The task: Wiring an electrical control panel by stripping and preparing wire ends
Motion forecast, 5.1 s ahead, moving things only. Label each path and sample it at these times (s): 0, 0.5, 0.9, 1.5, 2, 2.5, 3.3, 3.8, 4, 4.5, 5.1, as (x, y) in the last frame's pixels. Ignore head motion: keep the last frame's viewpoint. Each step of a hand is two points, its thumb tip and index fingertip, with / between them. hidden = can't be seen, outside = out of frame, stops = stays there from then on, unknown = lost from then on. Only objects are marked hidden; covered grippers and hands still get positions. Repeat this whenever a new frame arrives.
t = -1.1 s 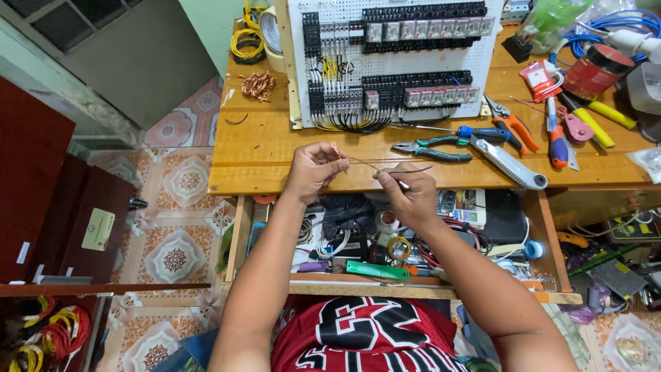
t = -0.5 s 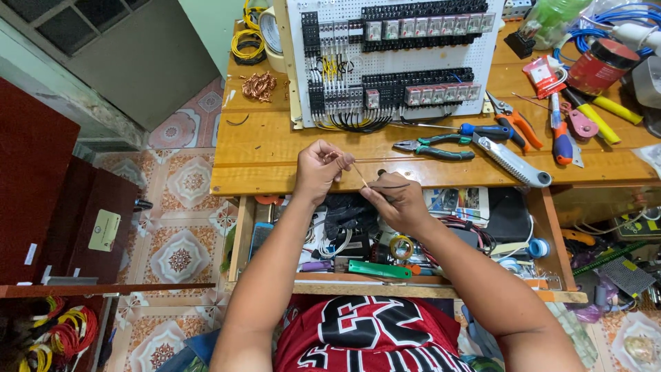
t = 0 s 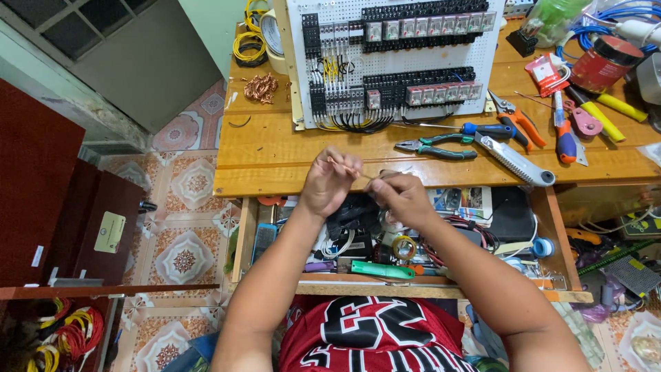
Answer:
black wire with stripped copper end: (369, 179) (378, 174) (366, 180) (370, 180) (371, 176) (386, 175) (381, 172) (382, 175) (381, 176) (383, 171) (365, 159)
left hand: (344, 166)/(341, 164) (369, 170)/(358, 166) (347, 162)/(341, 161) (350, 154)/(342, 155) (356, 160)/(350, 157) (386, 189)/(381, 179) (371, 164)/(371, 161) (377, 176)/(377, 172) (378, 179)/(374, 172) (379, 182)/(372, 171) (336, 144)/(333, 142)
right hand: (372, 182)/(375, 203) (380, 179)/(379, 176) (372, 183)/(369, 181) (384, 186)/(377, 166) (374, 178)/(374, 173) (386, 173)/(389, 169) (380, 175)/(379, 172) (384, 173)/(383, 172) (385, 172)/(385, 171) (380, 172)/(382, 164) (429, 158)/(439, 147)

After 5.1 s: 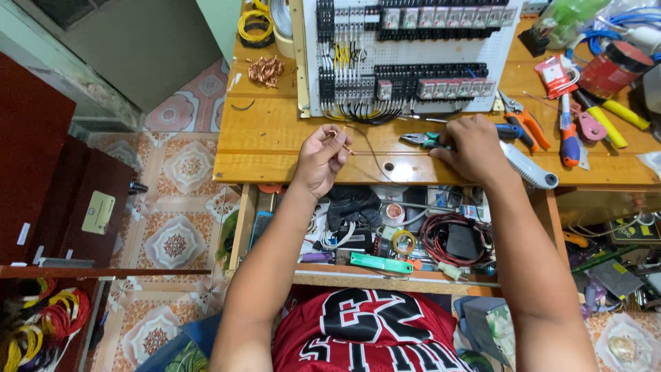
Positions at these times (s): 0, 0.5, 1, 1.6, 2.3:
black wire with stripped copper end: (371, 150) (369, 155) (363, 158) (368, 167) (370, 173)
green and black pliers: (435, 141) (425, 119) (407, 144) (394, 151) (395, 154)
left hand: (343, 132)/(340, 131) (340, 130)/(345, 130) (347, 134)/(347, 133) (363, 143)/(361, 139) (367, 151)/(371, 142)
right hand: (434, 153)/(445, 141) (429, 127)/(428, 133) (402, 157)/(417, 161) (393, 167)/(410, 168) (394, 167)/(413, 172)

